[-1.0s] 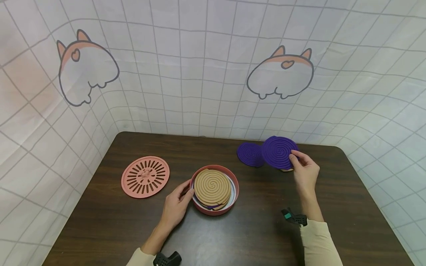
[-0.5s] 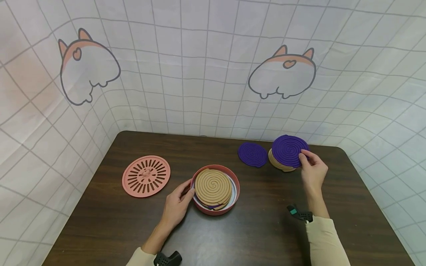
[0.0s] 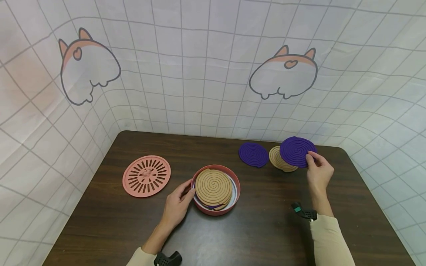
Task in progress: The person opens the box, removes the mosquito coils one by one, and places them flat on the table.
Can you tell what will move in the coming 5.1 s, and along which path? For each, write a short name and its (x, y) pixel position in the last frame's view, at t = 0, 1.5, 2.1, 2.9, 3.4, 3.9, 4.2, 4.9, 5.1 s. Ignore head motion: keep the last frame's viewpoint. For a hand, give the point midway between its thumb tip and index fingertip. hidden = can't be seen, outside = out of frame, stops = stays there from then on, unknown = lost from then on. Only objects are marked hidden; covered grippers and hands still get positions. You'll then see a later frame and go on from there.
purple mosquito coil: (298, 152) (318, 159) (316, 161) stops
right hand: (304, 152) (321, 160) (317, 162) (314, 163) (314, 164) (315, 165) (316, 165) (314, 161) (312, 160)

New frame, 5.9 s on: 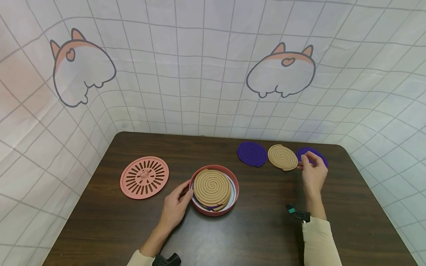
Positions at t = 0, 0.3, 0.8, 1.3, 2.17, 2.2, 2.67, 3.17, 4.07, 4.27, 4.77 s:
right hand: (300, 154) (297, 152) (294, 151) (291, 150) (283, 150) (283, 150) (278, 151) (275, 151) (267, 151) (264, 152) (255, 155)

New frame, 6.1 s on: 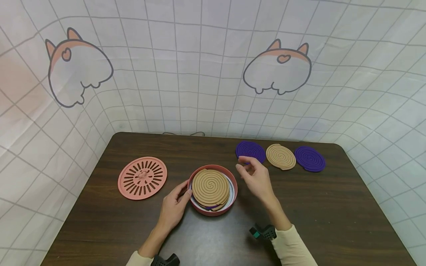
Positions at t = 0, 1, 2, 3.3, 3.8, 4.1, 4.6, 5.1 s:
right hand: (237, 161) (230, 166) (227, 169) (226, 171) (223, 174) (221, 177) (220, 180) (219, 181)

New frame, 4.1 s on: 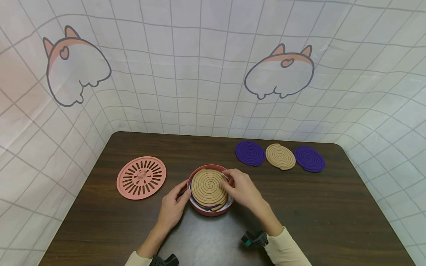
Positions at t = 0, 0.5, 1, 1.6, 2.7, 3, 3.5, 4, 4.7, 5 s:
right hand: (221, 177) (219, 179) (218, 181) (217, 180) (215, 182) stops

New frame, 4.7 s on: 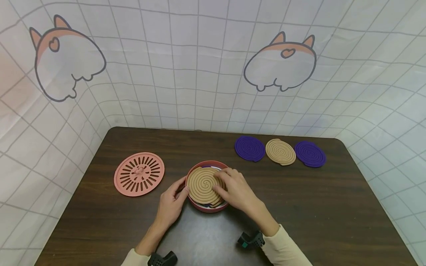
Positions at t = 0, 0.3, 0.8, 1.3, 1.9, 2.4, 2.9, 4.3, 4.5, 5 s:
tan mosquito coil: (205, 185) (204, 185) (205, 186) (205, 185) (204, 186) (204, 186) (204, 185) (214, 176) (218, 173) (228, 169)
right hand: (213, 179) (213, 179) (214, 176) (216, 174) (213, 177) (211, 180) (211, 179) (223, 171) (227, 168) (236, 163)

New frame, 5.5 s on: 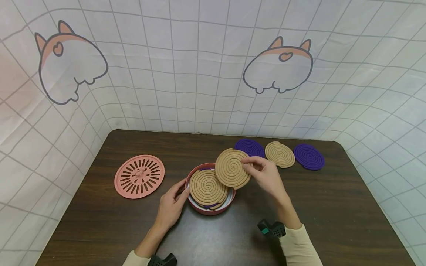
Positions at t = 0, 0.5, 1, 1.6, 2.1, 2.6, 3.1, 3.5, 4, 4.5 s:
tan mosquito coil: (233, 168) (237, 169) (239, 170) (240, 171) (238, 171) (238, 172) (248, 168) (256, 168) (253, 175) (252, 178)
right hand: (241, 162) (245, 159) (246, 159) (245, 161) (245, 161) (245, 164) (256, 161) (263, 161) (260, 166) (258, 169)

